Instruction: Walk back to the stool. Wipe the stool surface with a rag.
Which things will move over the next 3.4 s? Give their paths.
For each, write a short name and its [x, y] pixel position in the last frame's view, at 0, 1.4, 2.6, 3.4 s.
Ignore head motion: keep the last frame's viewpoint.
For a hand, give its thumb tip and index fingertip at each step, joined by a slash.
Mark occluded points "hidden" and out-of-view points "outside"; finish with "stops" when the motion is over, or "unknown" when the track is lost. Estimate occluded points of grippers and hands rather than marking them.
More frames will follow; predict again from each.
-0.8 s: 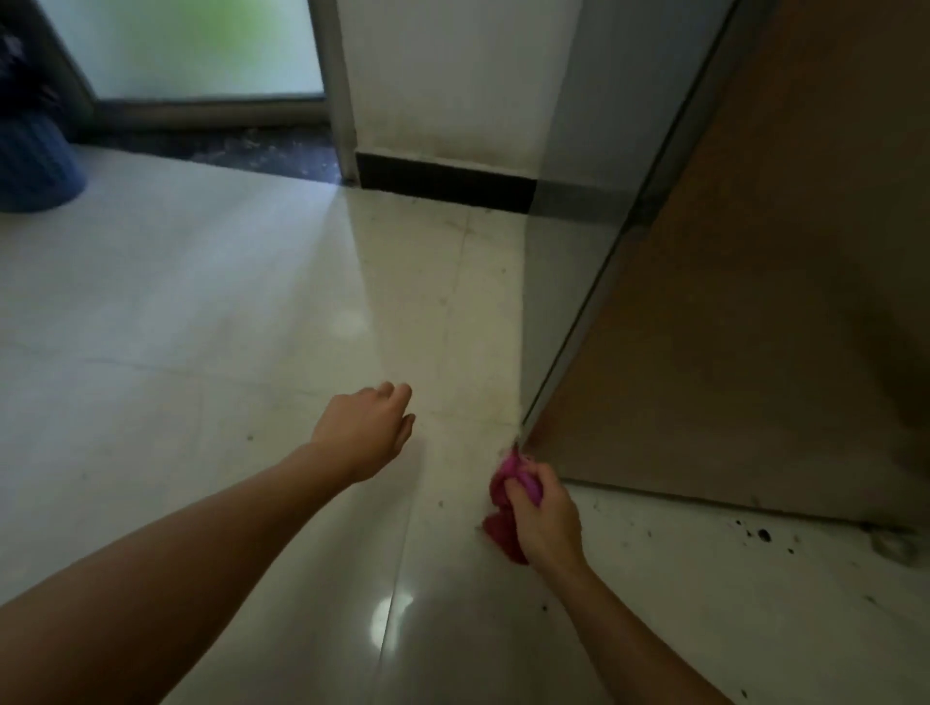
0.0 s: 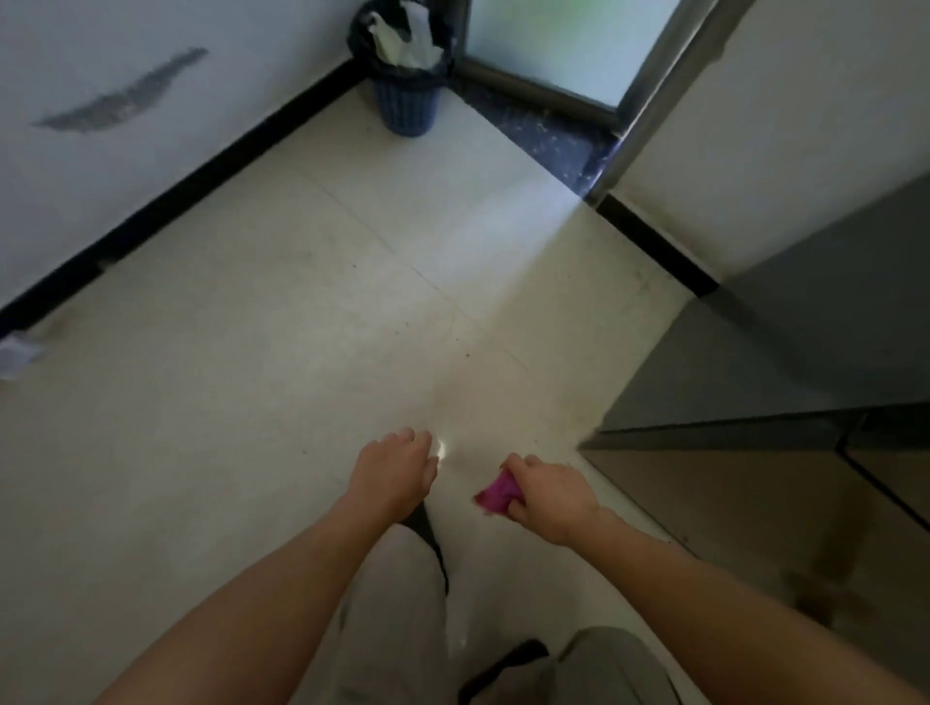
pink rag: [498, 493] outside outside outside
left hand: [438, 450]/[424, 444] outside outside outside
right hand: [502, 499]/[509, 470] outside outside outside

